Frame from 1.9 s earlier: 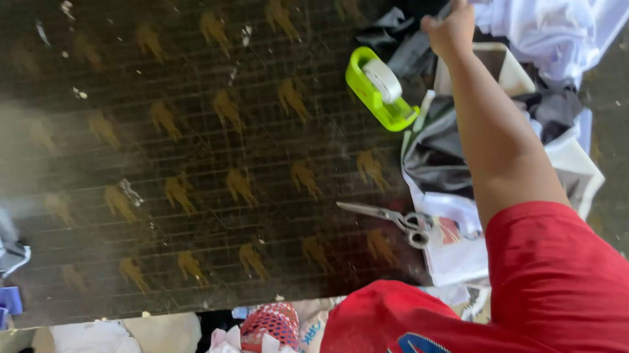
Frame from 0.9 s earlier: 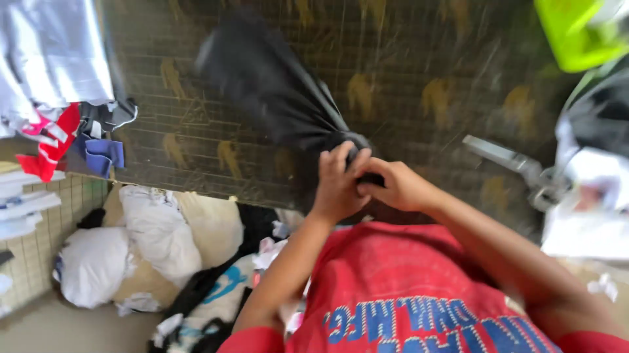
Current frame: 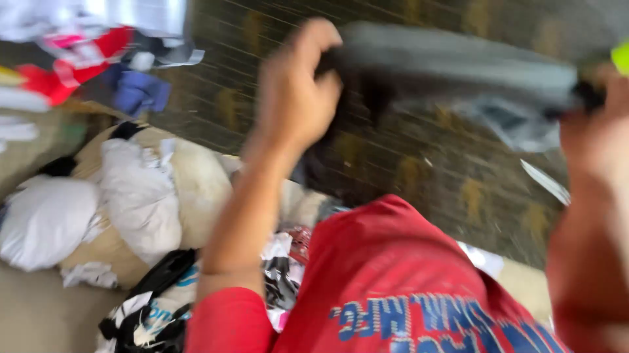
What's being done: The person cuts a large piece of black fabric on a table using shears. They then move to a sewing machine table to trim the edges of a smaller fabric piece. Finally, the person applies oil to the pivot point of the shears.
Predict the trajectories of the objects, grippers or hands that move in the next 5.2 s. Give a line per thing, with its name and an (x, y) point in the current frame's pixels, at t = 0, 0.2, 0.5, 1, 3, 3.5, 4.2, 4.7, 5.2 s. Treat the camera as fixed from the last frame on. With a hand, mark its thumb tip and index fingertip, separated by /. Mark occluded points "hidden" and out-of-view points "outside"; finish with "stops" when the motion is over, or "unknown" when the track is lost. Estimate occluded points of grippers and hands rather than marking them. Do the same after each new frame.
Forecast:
large black fabric: (442, 78) (496, 66) (409, 107) (384, 121) (414, 153) (423, 100) (437, 25) (392, 111) (402, 110)
left hand: (326, 76)/(337, 40) (337, 64)/(371, 16) (346, 165)/(353, 142) (365, 160)/(374, 136) (287, 110)/(285, 97) unknown
right hand: (579, 109)/(585, 75) outside (460, 208)/(467, 205) (431, 107)/(432, 93) unknown

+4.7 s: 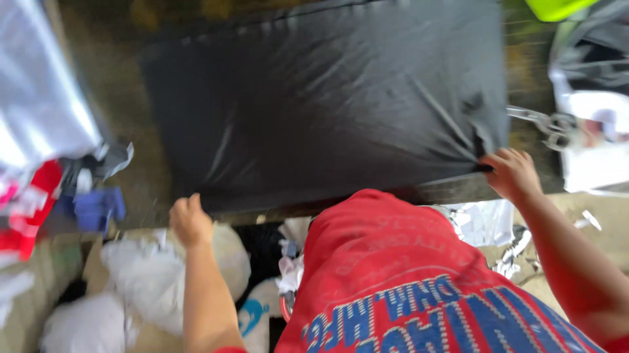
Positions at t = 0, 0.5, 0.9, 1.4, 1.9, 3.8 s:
large black fabric: (334, 108) (339, 107) (319, 119) (332, 117) (355, 118) (359, 111)
left hand: (195, 206)/(196, 194) (243, 169)/(217, 156) (235, 147)/(213, 130) (223, 72)/(212, 58) (170, 64)/(170, 54) (172, 64)/(169, 57)
right hand: (490, 173)/(481, 161) (447, 154)/(464, 125) (458, 118)/(470, 104) (488, 24)/(488, 17) (512, 30)/(513, 9) outside/(481, 3)

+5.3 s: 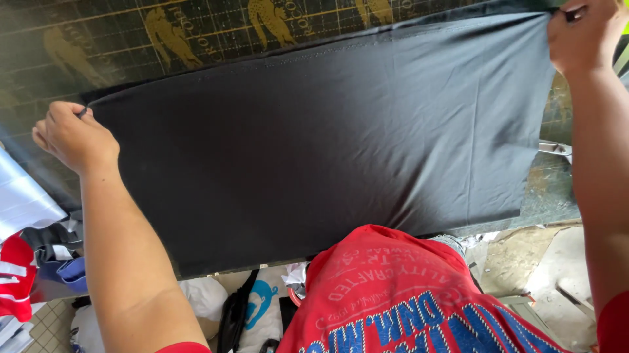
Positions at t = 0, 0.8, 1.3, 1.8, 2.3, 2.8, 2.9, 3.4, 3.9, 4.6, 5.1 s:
large metal shears: (560, 150) (560, 150) (560, 150) (560, 150) (545, 200) (517, 246) (508, 257) (474, 321) (297, 352) (235, 336) (182, 311)
large black fabric: (329, 142) (320, 135) (339, 116) (339, 116) (329, 137) (313, 161) (314, 167) (314, 167) (314, 167) (314, 167) (258, 211)
left hand: (83, 119)/(78, 112) (162, 107)/(119, 93) (208, 144)/(162, 140) (199, 251)/(172, 258) (187, 260)/(179, 266) (187, 262)/(181, 265) (192, 264)/(172, 266) (198, 264)/(165, 261) (195, 285)/(176, 265) (192, 263)/(193, 258) (177, 261)/(192, 263)
right hand: (566, 15)/(564, 14) (483, 70)/(508, 26) (509, 93)/(541, 58) (572, 151)/(584, 136) (548, 195)/(547, 183) (515, 227)/(522, 224) (508, 237)/(513, 229) (484, 294)/(483, 305) (323, 337)/(329, 336) (274, 325)/(281, 323) (205, 313)/(213, 307)

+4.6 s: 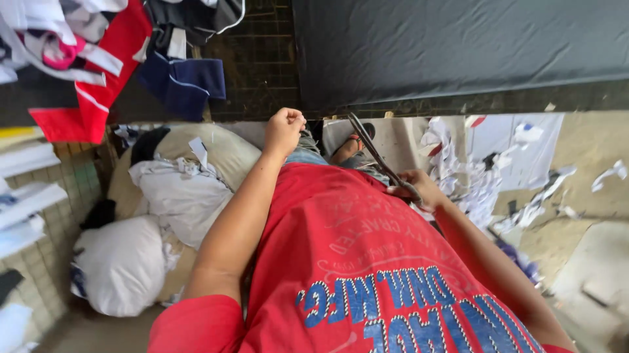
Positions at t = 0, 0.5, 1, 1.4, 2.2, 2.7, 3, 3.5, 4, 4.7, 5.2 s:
large metal shears: (381, 162) (309, 135) (306, 128) (305, 122) (306, 97) (308, 72) (307, 56) (305, 28) (302, 14) outside outside
large black fabric: (452, 44) (378, 72) (376, 71) (365, 73) (367, 59) (370, 47) (372, 44) (380, 31) (386, 34) (402, 21) (412, 2)
left hand: (302, 119)/(301, 117) (299, 100)/(303, 119) (312, 111)/(310, 118) (308, 112)/(306, 116) (302, 112)/(300, 114) (302, 110)/(300, 112) (302, 114)/(299, 118) (302, 111)/(299, 116) (304, 115)/(299, 118) (304, 119)/(302, 122) (305, 120)/(303, 123)
right hand: (391, 191)/(398, 191) (311, 173)/(316, 173) (305, 169)/(312, 169) (299, 169)/(310, 170) (295, 142)/(306, 145) (294, 123)/(304, 125) (294, 110)/(302, 116) (294, 90)/(304, 98) (295, 73)/(304, 80) (292, 31)/(305, 38) (290, 6)/(304, 16)

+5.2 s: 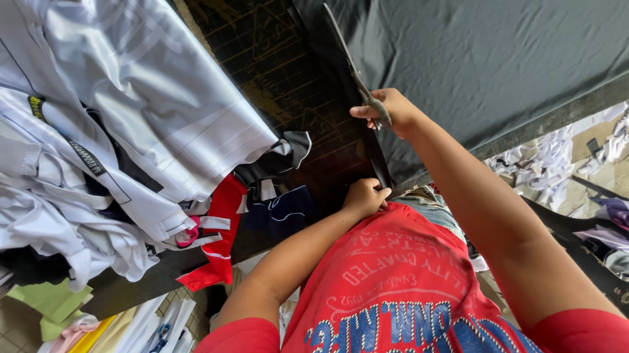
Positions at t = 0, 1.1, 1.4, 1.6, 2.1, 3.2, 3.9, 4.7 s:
large metal shears: (358, 78) (341, 44) (338, 33) (334, 31) (368, 160) outside outside outside
large black fabric: (467, 64) (473, 45) (473, 43) (473, 40) (481, 54) (481, 54) hidden hidden
narrow black fabric strip: (374, 155) (368, 143) (368, 142) (366, 140) (342, 106) outside hidden hidden
left hand: (388, 191)/(383, 190) (389, 191)/(386, 190) (390, 192)/(384, 194) (390, 193)/(383, 197) (396, 205)/(390, 199) outside outside outside
right hand: (352, 117)/(365, 117) (338, 83)/(352, 78) (335, 65)/(353, 67) (328, 70)/(348, 62) (389, 188)/(391, 178) outside outside outside

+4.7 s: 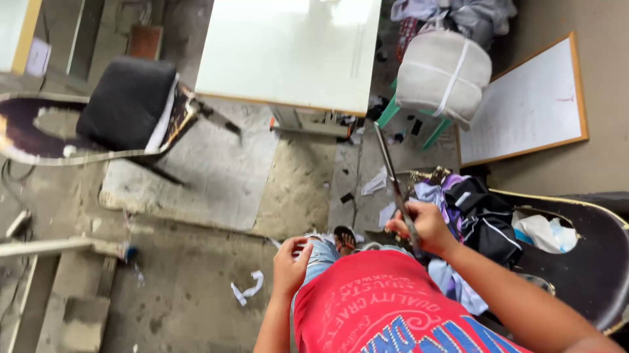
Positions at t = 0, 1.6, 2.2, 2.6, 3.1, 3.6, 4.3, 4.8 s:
large metal shears: (397, 194) (361, 182) (352, 142) (315, 111) (320, 143) (302, 121) (307, 141) (293, 124)
gray sharpening stone: hidden hidden (316, 72) (315, 70) (315, 70) (315, 70) (303, 82) (301, 88)
left hand: (310, 244)/(308, 240) outside (296, 78)/(301, 73) (293, 135)/(296, 134) (290, 135)/(290, 137) (282, 109)/(282, 122) (290, 96)/(298, 86) (282, 97)/(290, 93)
right hand: (387, 225)/(399, 224) (338, 182)/(339, 191) (321, 157)/(330, 159) (294, 145)/(305, 126) (315, 166)/(328, 162) (310, 127)/(313, 125) (297, 141)/(307, 149) (283, 124)/(298, 132)

